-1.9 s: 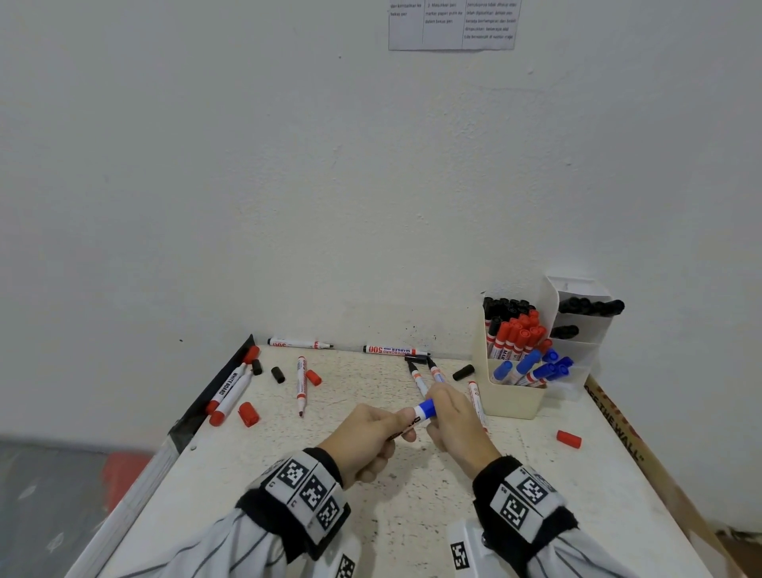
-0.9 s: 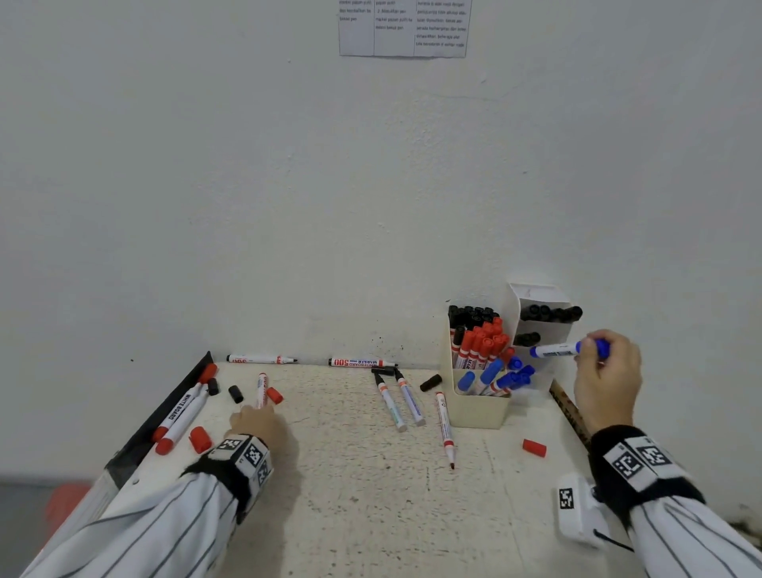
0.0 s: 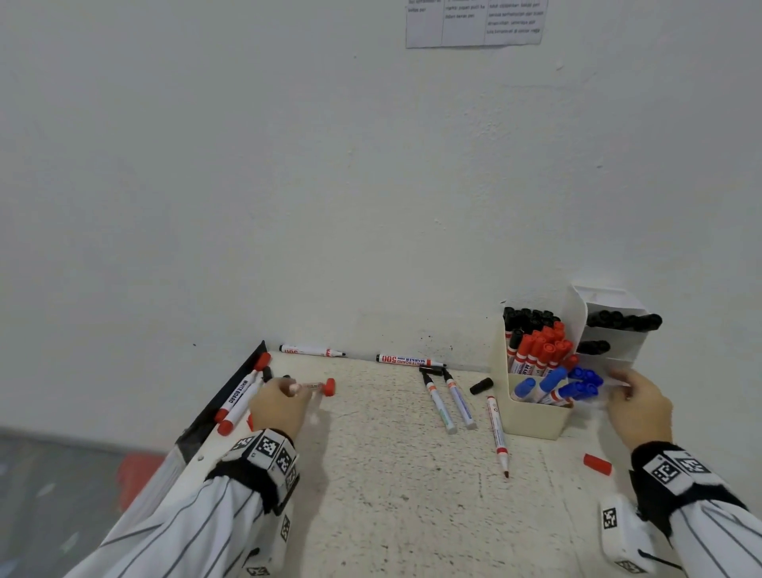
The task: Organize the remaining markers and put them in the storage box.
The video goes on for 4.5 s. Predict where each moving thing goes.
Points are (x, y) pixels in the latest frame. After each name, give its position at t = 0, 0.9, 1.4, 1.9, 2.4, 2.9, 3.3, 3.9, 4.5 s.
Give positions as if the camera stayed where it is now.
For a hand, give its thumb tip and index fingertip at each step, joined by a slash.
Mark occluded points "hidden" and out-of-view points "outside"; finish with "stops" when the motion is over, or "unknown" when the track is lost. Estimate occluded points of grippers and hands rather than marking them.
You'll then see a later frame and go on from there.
slim red marker: (302, 389) (334, 448) (354, 463) (355, 453) (326, 442) (433, 343) (544, 330) (522, 341) (518, 342)
slim red marker cap: (598, 465) (552, 448) (403, 419) (387, 429) (352, 424) (469, 315) (573, 303) (541, 311) (531, 315)
small red marker cap: (330, 387) (418, 378) stops
thick red whiteboard marker: (240, 406) (240, 406) (240, 406) (240, 406) (240, 406) (240, 406) (240, 406) (238, 398) (259, 396)
left hand: (303, 382)/(295, 383) (348, 420)/(352, 416) (374, 452)/(382, 437) (369, 445)/(375, 438) (350, 415)/(348, 448) (294, 401)/(295, 388) (246, 412)/(243, 393) (255, 419)/(230, 418) (275, 406)/(261, 414)
right hand: (620, 390)/(611, 374) (551, 459)/(541, 458) (405, 424)/(394, 412) (385, 425)/(379, 422) (350, 395)/(355, 431) (462, 315)/(457, 318) (567, 302)/(565, 298) (541, 309)/(534, 306) (528, 322)/(526, 306)

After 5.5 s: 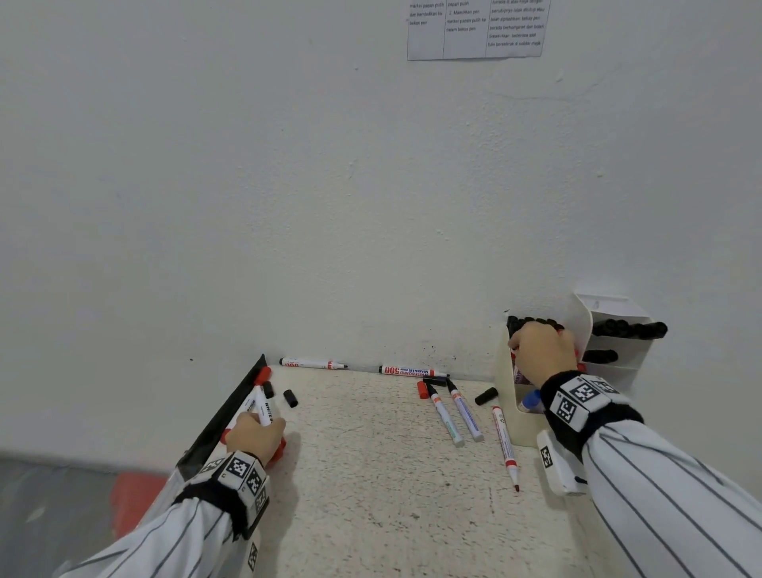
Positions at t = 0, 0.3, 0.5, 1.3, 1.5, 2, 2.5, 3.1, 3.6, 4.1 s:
thick red whiteboard marker: (263, 411) (263, 411) (263, 409) (314, 403) (324, 402) (331, 404) stops
black-capped white marker: hidden hidden (513, 327) (558, 290) (549, 292) (533, 317) (525, 322) (524, 326) stops
left hand: (280, 421)/(264, 423) (274, 420)/(262, 421) (275, 420)/(261, 421) (324, 407)/(310, 408) (334, 408)/(320, 407) (339, 412)/(326, 408) stops
right hand: (528, 346)/(509, 343) (508, 333)/(524, 328) (509, 335)/(521, 332) (578, 259)/(572, 257) (569, 265)/(562, 262) (537, 295)/(530, 294) (529, 299)/(537, 297) (531, 304)/(534, 307) (530, 305)/(534, 307) (533, 316)/(531, 324)

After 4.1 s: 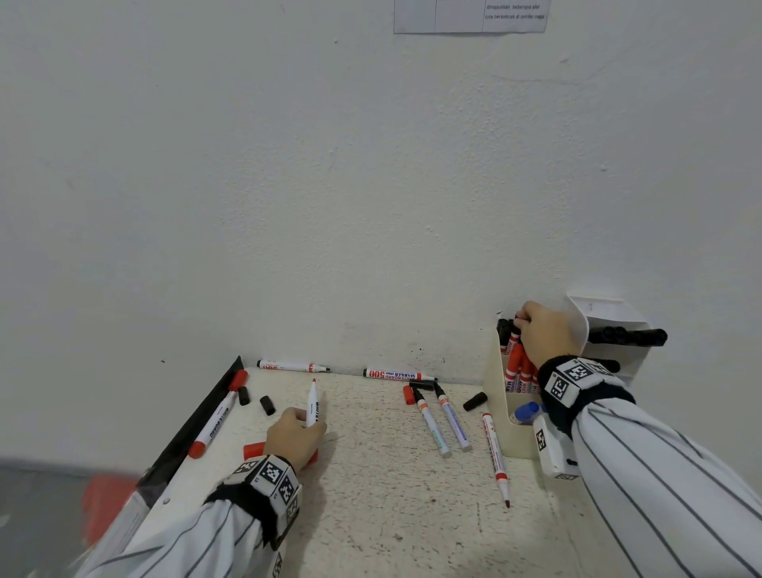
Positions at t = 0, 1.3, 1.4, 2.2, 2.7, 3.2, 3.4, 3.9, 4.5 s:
thick red whiteboard marker: (313, 414) (208, 415) (205, 421) (272, 449) (302, 438) (314, 446) (317, 445) (333, 430) (347, 428)
wide red marker cap: (254, 450) (254, 450) (254, 451) (310, 418) (329, 409) (347, 423) (346, 424) (352, 418) (360, 418)
left hand: (321, 419)/(310, 417) (204, 428)/(215, 430) (193, 435)/(206, 443) (275, 445)/(280, 434) (299, 434)/(308, 434) (321, 445)/(324, 429) (338, 441)/(330, 439) (341, 442)/(340, 449) (350, 418)/(357, 441)
right hand: (527, 319)/(525, 328) (276, 447)/(255, 423) (258, 461)/(240, 440) (306, 428)/(293, 413) (330, 410)/(318, 396) (343, 405)/(335, 418) (339, 405)/(333, 408) (358, 395)/(360, 415) (362, 388)/(371, 410)

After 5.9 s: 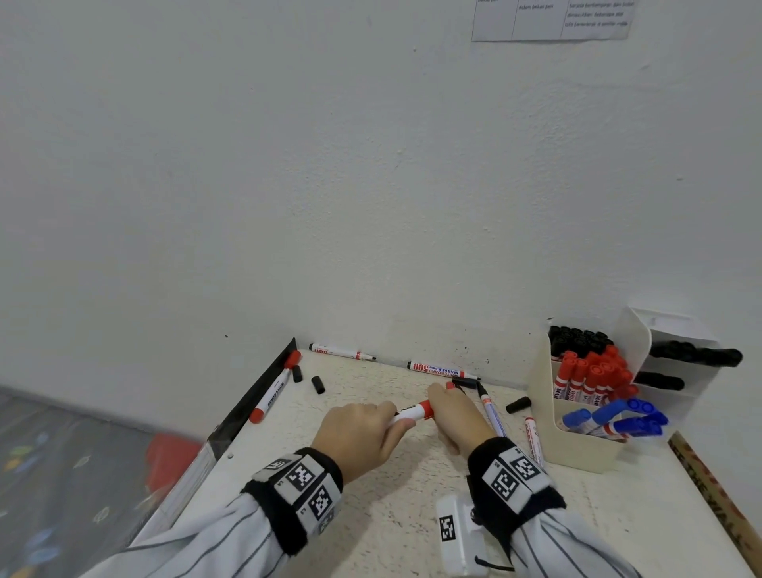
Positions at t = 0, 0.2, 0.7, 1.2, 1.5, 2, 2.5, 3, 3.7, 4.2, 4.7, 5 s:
thick red whiteboard marker: (407, 415) (412, 409) (602, 337) (726, 414) (674, 415) stops
wide red marker cap: (427, 409) (430, 402) (652, 322) outside (698, 421) (672, 413) stops
thick red whiteboard marker: (270, 396) (270, 396) (282, 385) (279, 392) (281, 389) (271, 384) (299, 389) (271, 390) (266, 380) (287, 388) (360, 400) (400, 416)
wide red marker cap: (292, 359) (292, 359) (292, 359) (292, 359) (292, 359) (292, 359) (292, 359) (292, 359) (293, 363) (346, 327) (396, 374) (430, 398)
left hand: (409, 407)/(381, 437) (418, 407)/(390, 431) (285, 411)/(271, 399) (275, 422)/(265, 410) (289, 411)/(280, 395) (268, 365)/(259, 367) (295, 392)/(286, 383) (271, 394)/(266, 412) (259, 387)/(259, 395) (276, 399)/(279, 396) (343, 409)/(352, 395) (385, 423)/(396, 409)
right hand: (433, 387)/(422, 408) (432, 377)/(432, 404) (621, 311)/(639, 303) (760, 426)/(756, 405) (685, 422)/(695, 412) (689, 421)/(674, 411) (596, 345)/(571, 345) (332, 368)/(321, 362) (287, 371)/(282, 369) (339, 336)/(335, 321) (402, 382)/(384, 372) (427, 388)/(425, 399)

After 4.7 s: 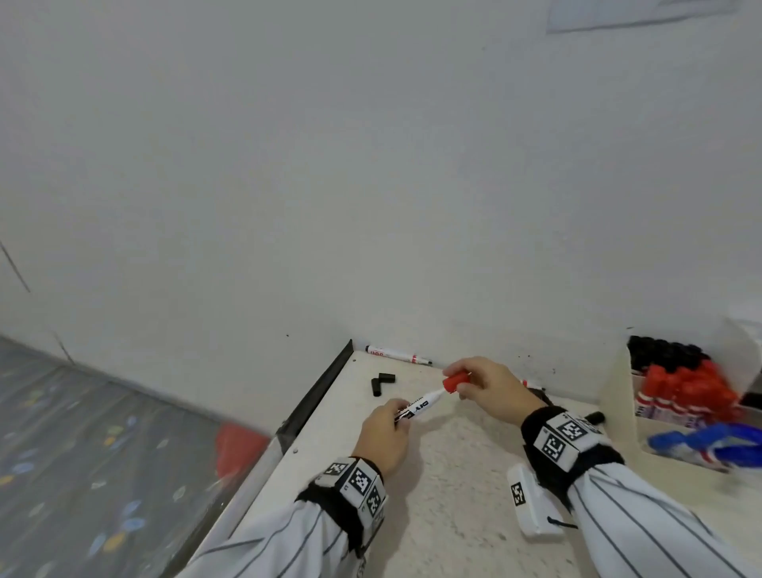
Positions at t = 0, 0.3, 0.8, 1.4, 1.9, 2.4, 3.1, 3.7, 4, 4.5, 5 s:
thick red whiteboard marker: (420, 405) (462, 423) (532, 435) (534, 441) (528, 456) (542, 471) (551, 465) (552, 464) (559, 462) outside outside
wide red marker cap: (456, 380) (493, 407) (566, 418) (570, 419) (560, 441) (568, 457) (563, 452) (559, 450) (576, 440) outside outside
black-tipped white marker: (538, 429) (538, 429) (538, 429) (538, 429) (538, 429) (538, 429) (538, 429) (538, 429) (538, 429) (538, 420) (523, 413)
left hand: (403, 413)/(411, 400) (447, 430)/(457, 416) (507, 433)/(523, 433) (518, 442)/(528, 436) (518, 459)/(524, 447) (545, 471)/(541, 471) (552, 464)/(550, 502) (554, 458)/(548, 499) (562, 462)/(556, 497) (586, 457)/(578, 440) (559, 456)/(545, 440)
right hand: (462, 389)/(444, 378) (491, 397)/(489, 408) (574, 426)/(557, 406) (576, 420)/(560, 407) (566, 438)/(553, 427) (561, 414)/(580, 465) (557, 419)/(572, 452) (548, 415)/(553, 441) (548, 428)/(559, 447) outside outside

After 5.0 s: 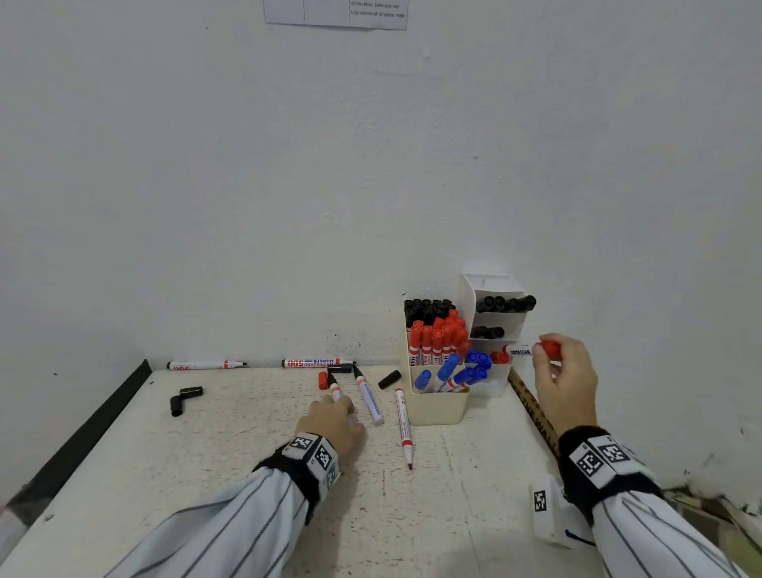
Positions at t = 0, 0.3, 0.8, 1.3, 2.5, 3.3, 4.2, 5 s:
thick red whiteboard marker: (522, 350) (511, 354) (507, 351) (516, 350) (509, 357) stops
wide red marker cap: (550, 349) (520, 356) (517, 354) (535, 348) (514, 357) stops
black-tipped white marker: (335, 389) (334, 392) (325, 396) (322, 399) (325, 401) (258, 408) (184, 419) (219, 425)
black marker cap: (389, 379) (389, 379) (389, 379) (389, 379) (389, 379) (389, 379) (374, 369) (313, 391)
left hand: (360, 419)/(351, 408) (341, 418)/(331, 403) (329, 417)/(319, 412) (327, 419)/(315, 414) (324, 421)/(313, 416) (271, 412)/(264, 427) (209, 424)/(214, 424) (287, 406)/(291, 420)
right hand: (536, 347)/(539, 339) (516, 363)/(516, 349) (509, 354)/(510, 341) (531, 345)/(531, 334) (512, 367)/(514, 346) (537, 340)/(528, 330) (361, 374)/(375, 379) (316, 370)/(325, 396)

